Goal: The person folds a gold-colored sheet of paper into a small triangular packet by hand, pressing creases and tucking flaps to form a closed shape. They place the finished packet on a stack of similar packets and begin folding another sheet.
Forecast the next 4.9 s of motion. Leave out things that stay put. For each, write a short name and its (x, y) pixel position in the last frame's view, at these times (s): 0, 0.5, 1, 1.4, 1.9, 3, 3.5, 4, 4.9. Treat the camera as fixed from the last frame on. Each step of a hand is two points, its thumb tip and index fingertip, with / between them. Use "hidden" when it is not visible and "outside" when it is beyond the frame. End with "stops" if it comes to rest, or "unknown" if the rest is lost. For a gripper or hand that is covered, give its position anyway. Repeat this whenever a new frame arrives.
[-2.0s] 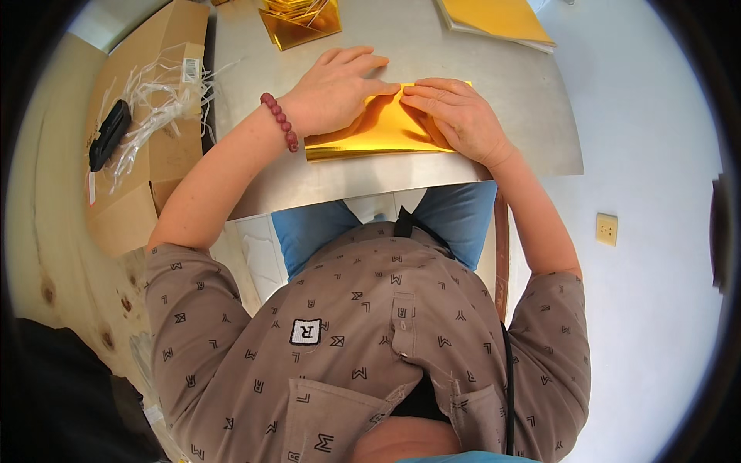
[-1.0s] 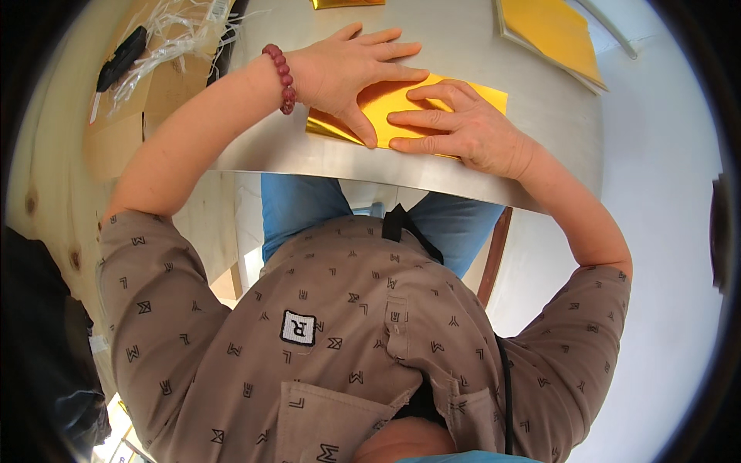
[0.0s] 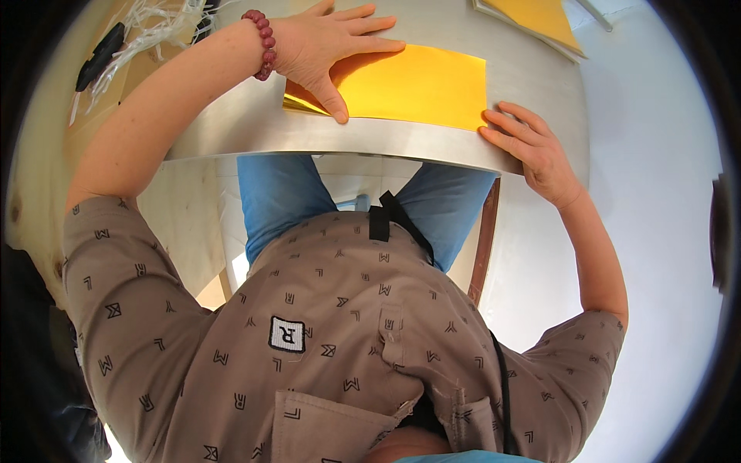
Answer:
gold foil paper sheet: (391, 84) (388, 85) (391, 79) (389, 84) (387, 78) (388, 82) (383, 87) (383, 87) (383, 104)
right hand: (519, 142)/(484, 129) (366, 95)/(403, 37) (427, 115)/(470, 48) (416, 69)/(417, 53) (409, 73)/(410, 62) (409, 93)/(404, 63) (420, 105)/(409, 69) (425, 108)/(411, 71) (371, 165)/(369, 144)

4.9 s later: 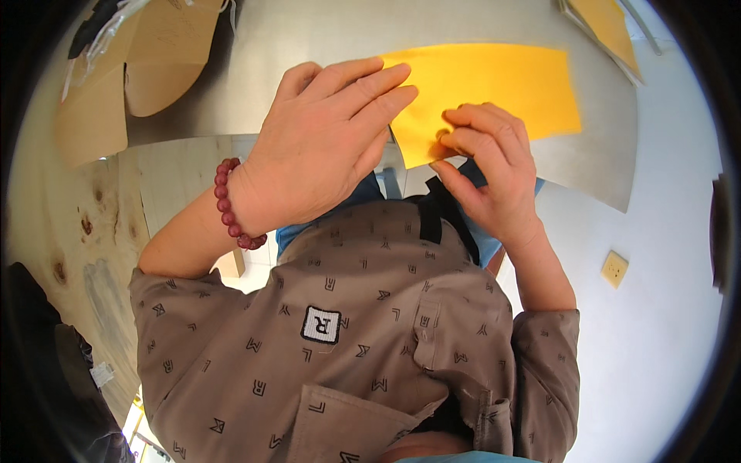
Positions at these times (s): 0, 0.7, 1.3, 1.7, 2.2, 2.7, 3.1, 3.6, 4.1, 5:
gold foil paper sheet: (477, 98) (493, 83) (496, 81) (481, 84) (482, 86) (484, 85) stops
left hand: (372, 127)/(407, 91) (401, 73)/(405, 49) (399, 83)/(414, 53) (392, 162)/(419, 107) (393, 167)/(418, 103) (403, 172)/(424, 101) (395, 172)/(423, 104) (394, 171)/(410, 90) (402, 168)/(408, 86) (412, 157)/(418, 81)
right hand: (446, 159)/(454, 139) (488, 99)/(493, 86) (489, 96)/(480, 83) (489, 98)/(481, 83) (496, 99)/(487, 82) (500, 99)/(490, 82) (502, 99)/(491, 83) (491, 99)/(484, 81) (491, 98)/(485, 82) (484, 118)/(478, 83)

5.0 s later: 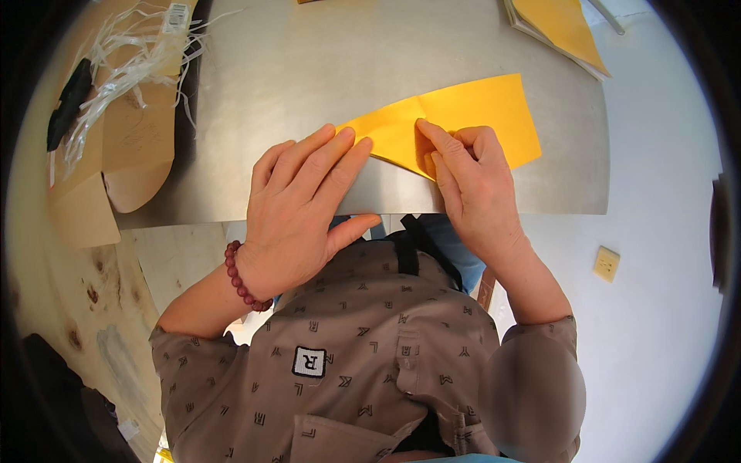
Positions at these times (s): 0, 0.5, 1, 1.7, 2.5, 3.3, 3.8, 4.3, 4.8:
gold foil paper sheet: (438, 131) (436, 131) (436, 134) (450, 127) (443, 93) (441, 99) (458, 106) (461, 117) (457, 128)
left hand: (371, 218)/(365, 145) (368, 199)/(365, 134) (367, 190)/(359, 134) (371, 204)/(374, 144) (390, 227)/(419, 189) (444, 232)/(487, 202) (504, 213)/(529, 175) (463, 215)/(464, 191) (381, 145)/(393, 113)
right hand: (439, 162)/(427, 130) (438, 157)/(424, 125) (380, 174)/(371, 133) (456, 213)/(450, 178) (503, 134)/(496, 110) (472, 92)/(503, 57) (472, 84)/(490, 67) (468, 104)/(476, 84) (438, 163)/(458, 119)

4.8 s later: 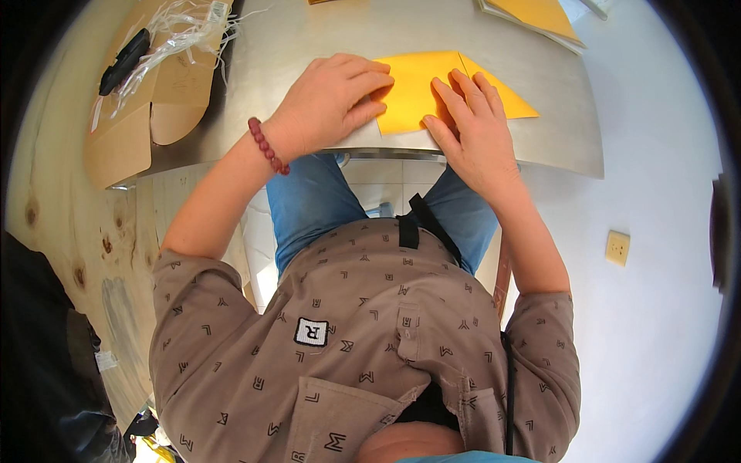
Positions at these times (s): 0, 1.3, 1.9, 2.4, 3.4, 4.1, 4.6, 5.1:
left hand: (377, 106)/(386, 81) (379, 99)/(374, 84) (398, 183)/(407, 130) (401, 191)/(404, 125) (396, 203)/(403, 126) (396, 199)/(401, 126) (385, 196)/(387, 119) (384, 193)/(382, 118)
right hand: (428, 123)/(442, 85) (446, 117)/(452, 117) (452, 118)/(458, 118) (458, 119)/(464, 120) (459, 122)/(467, 123) (461, 118)/(470, 122) (456, 120)/(464, 123) (456, 122)/(466, 125)

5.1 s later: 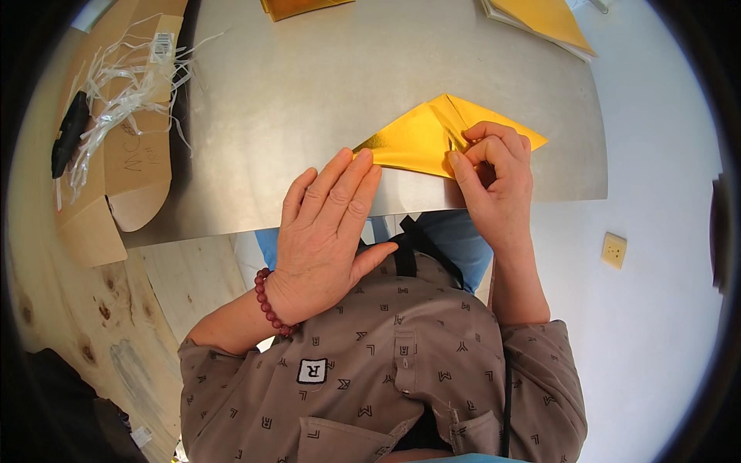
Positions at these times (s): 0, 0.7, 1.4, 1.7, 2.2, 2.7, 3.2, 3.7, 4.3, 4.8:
gold foil paper sheet: (446, 137) (444, 135) (442, 136) (444, 136) (444, 136) (446, 133) (444, 131) (441, 134) (452, 165) (457, 134)
left hand: (381, 246)/(374, 169) (362, 158)/(389, 137) (363, 147)/(417, 113) (363, 140)/(416, 115) (363, 132)/(415, 110) (361, 128)/(405, 97) (436, 223)/(449, 165) (386, 222)/(386, 159) (367, 204)/(375, 192) (373, 110)/(373, 85)
right hand: (457, 159)/(469, 165) (455, 160)/(468, 165) (453, 161)/(465, 165) (453, 157)/(458, 148) (466, 167)/(444, 147) (464, 165)/(443, 145) (459, 162)/(444, 139) (463, 162)/(444, 140) (463, 195)/(453, 175) (475, 97)/(450, 81)

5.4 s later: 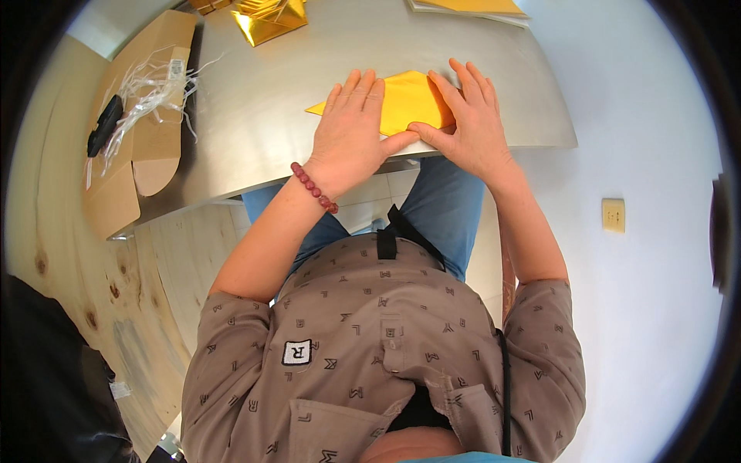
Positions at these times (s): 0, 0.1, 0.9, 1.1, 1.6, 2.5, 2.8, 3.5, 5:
left hand: (410, 134)/(377, 80) (409, 136)/(375, 81) (410, 135)/(378, 81) (411, 136)/(383, 81) (413, 138)/(404, 87) (313, 154)/(311, 110) (360, 131)/(365, 95) (360, 133)/(362, 102) (394, 171)/(387, 126)
right hand: (414, 125)/(436, 74) (423, 126)/(450, 75) (416, 104)/(405, 86) (412, 95)/(403, 76) (415, 96)/(406, 75) (415, 98)/(406, 76) (416, 98)/(405, 76) (440, 110)/(436, 101) (400, 80)/(404, 62)

